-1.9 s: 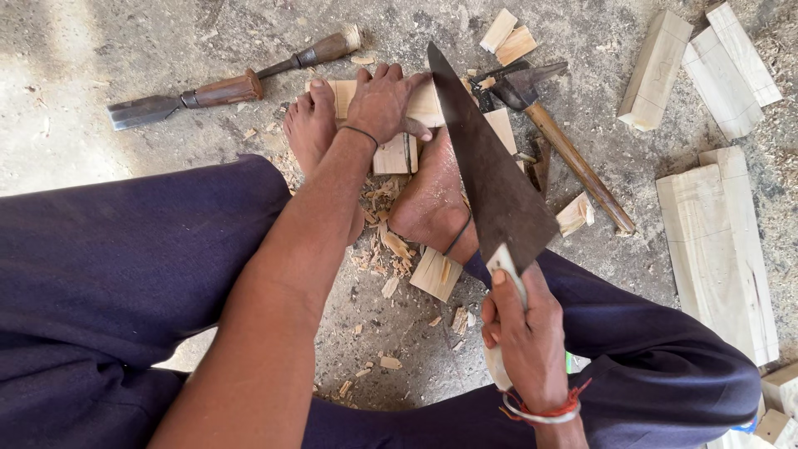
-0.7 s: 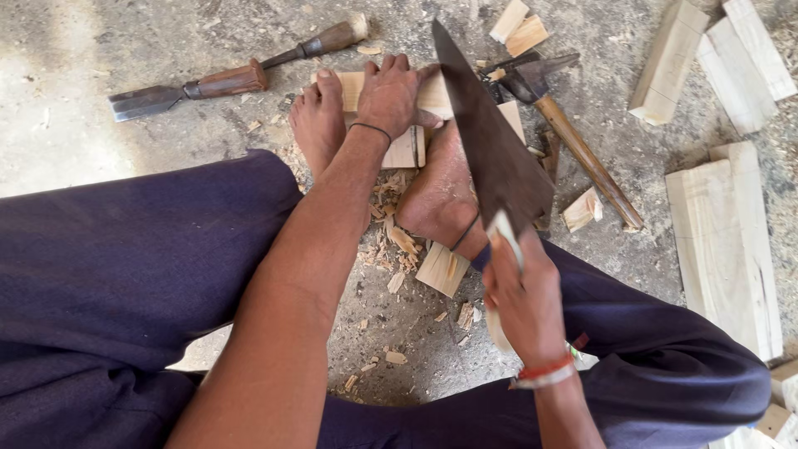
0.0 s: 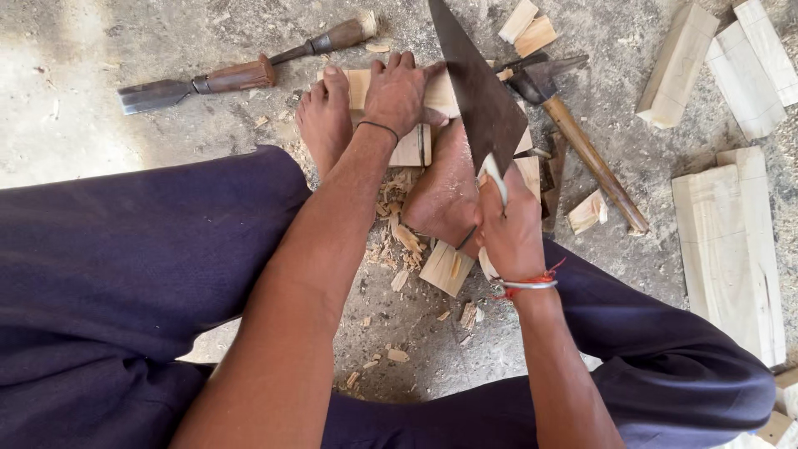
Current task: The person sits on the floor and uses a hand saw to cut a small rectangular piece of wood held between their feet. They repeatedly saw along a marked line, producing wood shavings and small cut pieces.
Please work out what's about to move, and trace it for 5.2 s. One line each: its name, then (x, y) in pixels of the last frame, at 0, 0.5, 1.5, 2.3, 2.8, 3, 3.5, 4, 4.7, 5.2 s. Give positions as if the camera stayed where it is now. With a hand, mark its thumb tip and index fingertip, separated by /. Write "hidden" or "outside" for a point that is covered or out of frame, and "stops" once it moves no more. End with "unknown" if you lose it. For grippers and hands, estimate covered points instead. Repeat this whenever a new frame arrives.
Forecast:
hand saw with white handle: (489, 120) (494, 124) (500, 163) (496, 168) (492, 138) (529, 239) (515, 224) (504, 198) (530, 259) (519, 228)
left hand: (443, 126)/(443, 62) (443, 126)/(443, 59) (442, 124)/(442, 56) (438, 131)/(435, 65) (440, 129)/(439, 65) (439, 132)/(438, 68) (439, 131)/(437, 69) (438, 137)/(439, 72) (441, 138)/(437, 77) (428, 140)/(426, 72)
right hand: (488, 184)/(478, 173) (493, 185)/(488, 189) (499, 229)/(493, 233) (497, 237)/(491, 235) (486, 198)/(484, 203) (525, 324)/(521, 318) (514, 300)/(510, 296) (500, 273)/(496, 273) (523, 347)/(515, 348) (515, 299)/(510, 299)

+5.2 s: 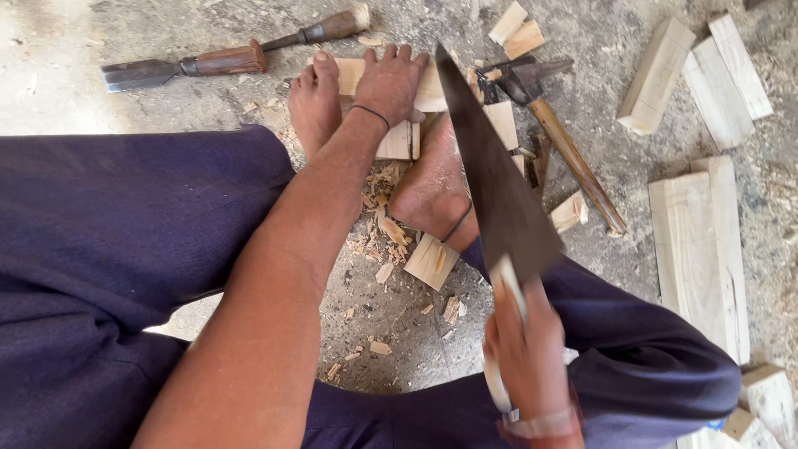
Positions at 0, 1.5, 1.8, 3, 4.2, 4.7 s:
hand saw with white handle: (505, 212) (508, 222) (481, 131) (487, 130) (500, 186) (490, 155)
right hand: (498, 281)/(493, 282) (501, 300)/(504, 288) (478, 202)/(475, 211) (479, 192)/(478, 205) (499, 262)/(494, 264) (487, 229)/(484, 236)

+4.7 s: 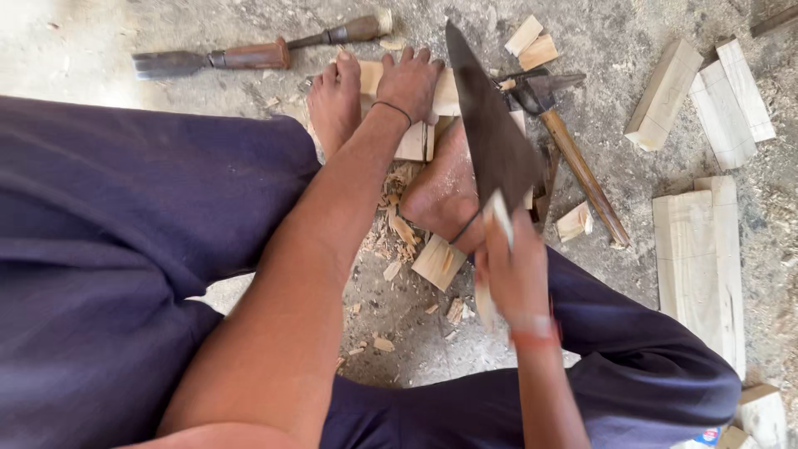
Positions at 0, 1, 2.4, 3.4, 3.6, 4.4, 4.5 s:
hand saw with white handle: (499, 156) (505, 138) (535, 236) (507, 180) (536, 242) (509, 164) (507, 156)
right hand: (492, 226)/(489, 233) (494, 199)/(494, 219) (523, 315)/(515, 312) (499, 245)/(495, 253) (526, 332)/(517, 325) (501, 238)/(501, 249) (499, 227)/(498, 240)

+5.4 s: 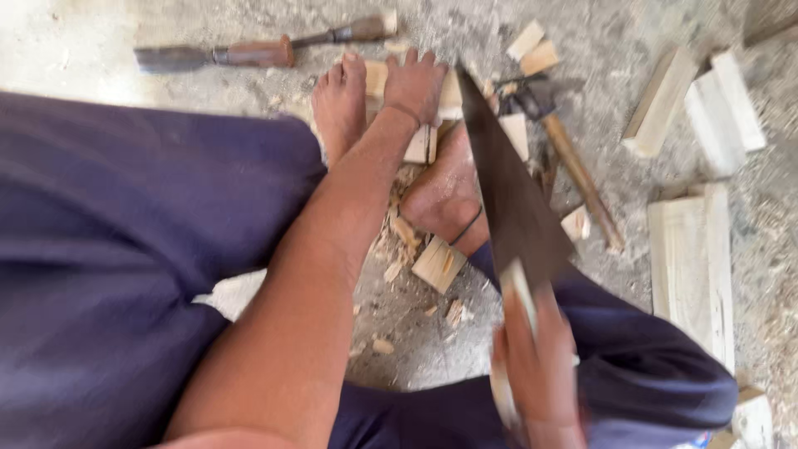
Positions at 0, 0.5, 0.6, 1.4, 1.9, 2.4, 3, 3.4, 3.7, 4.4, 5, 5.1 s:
hand saw with white handle: (519, 222) (507, 189) (527, 246) (587, 255) (560, 250) (616, 235) (498, 213) (501, 215) (507, 214) (496, 207) (510, 198) (503, 189)
pale rectangular wood block with marked lines: (413, 86) (411, 84) (411, 85) (414, 82) (405, 80) (416, 23) (394, 67) (392, 70) (398, 78) stops
left hand: (434, 128)/(439, 71) (430, 126)/(436, 69) (433, 126)/(438, 69) (422, 84)/(442, 52) (416, 90)/(434, 60) (433, 22)/outside (379, 70)/(333, 47) (415, 113)/(421, 43) (432, 129)/(439, 64) (428, 120)/(427, 48) (431, 132)/(436, 63) (437, 132)/(438, 62)
right hand: (505, 296)/(504, 283) (502, 258)/(501, 257) (516, 320)/(511, 304) (586, 344)/(581, 311) (565, 336)/(557, 307) (591, 344)/(581, 328) (485, 286)/(476, 276) (491, 287)/(482, 272) (496, 283)/(490, 264) (487, 280)/(482, 262) (500, 263)/(488, 264) (496, 257)/(485, 260)

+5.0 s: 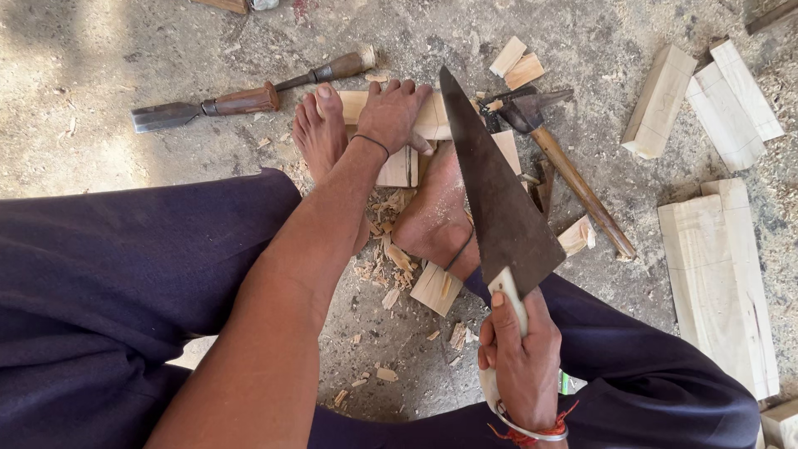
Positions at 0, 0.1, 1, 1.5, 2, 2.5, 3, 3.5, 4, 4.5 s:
hand saw with white handle: (503, 224) (494, 216) (484, 191) (480, 185) (487, 191) (492, 202) (501, 231) (503, 233) (515, 257) (510, 261)
right hand: (497, 293)/(487, 295) (492, 288)/(483, 290) (483, 255)/(476, 257) (480, 249)/(475, 256) (483, 253)/(477, 253) (486, 266)/(482, 268) (497, 298)/(490, 299) (495, 297)/(488, 294) (504, 329)/(499, 333) (496, 333)/(492, 323)

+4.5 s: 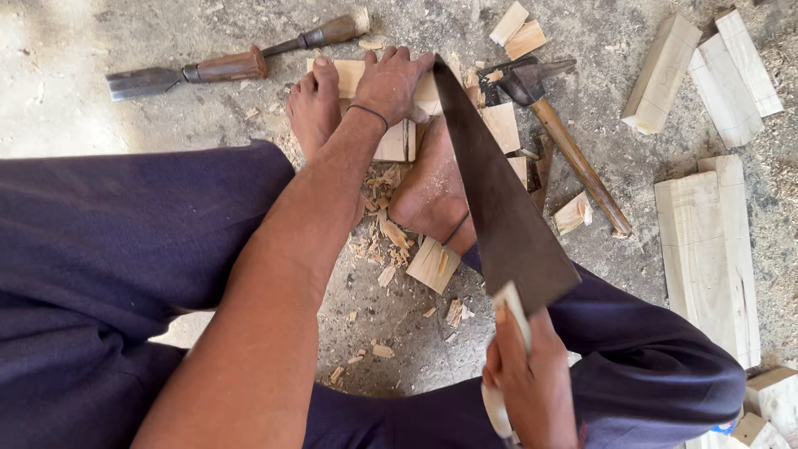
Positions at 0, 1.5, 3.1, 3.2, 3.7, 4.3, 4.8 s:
hand saw with white handle: (510, 231) (481, 164) (529, 250) (526, 244) (531, 255) (529, 251) (517, 241)
right hand: (494, 303)/(489, 294) (479, 238)/(476, 246) (523, 325)/(510, 311) (524, 320)/(510, 307) (524, 339)/(519, 320) (520, 336)/(517, 317) (512, 325)/(503, 318)

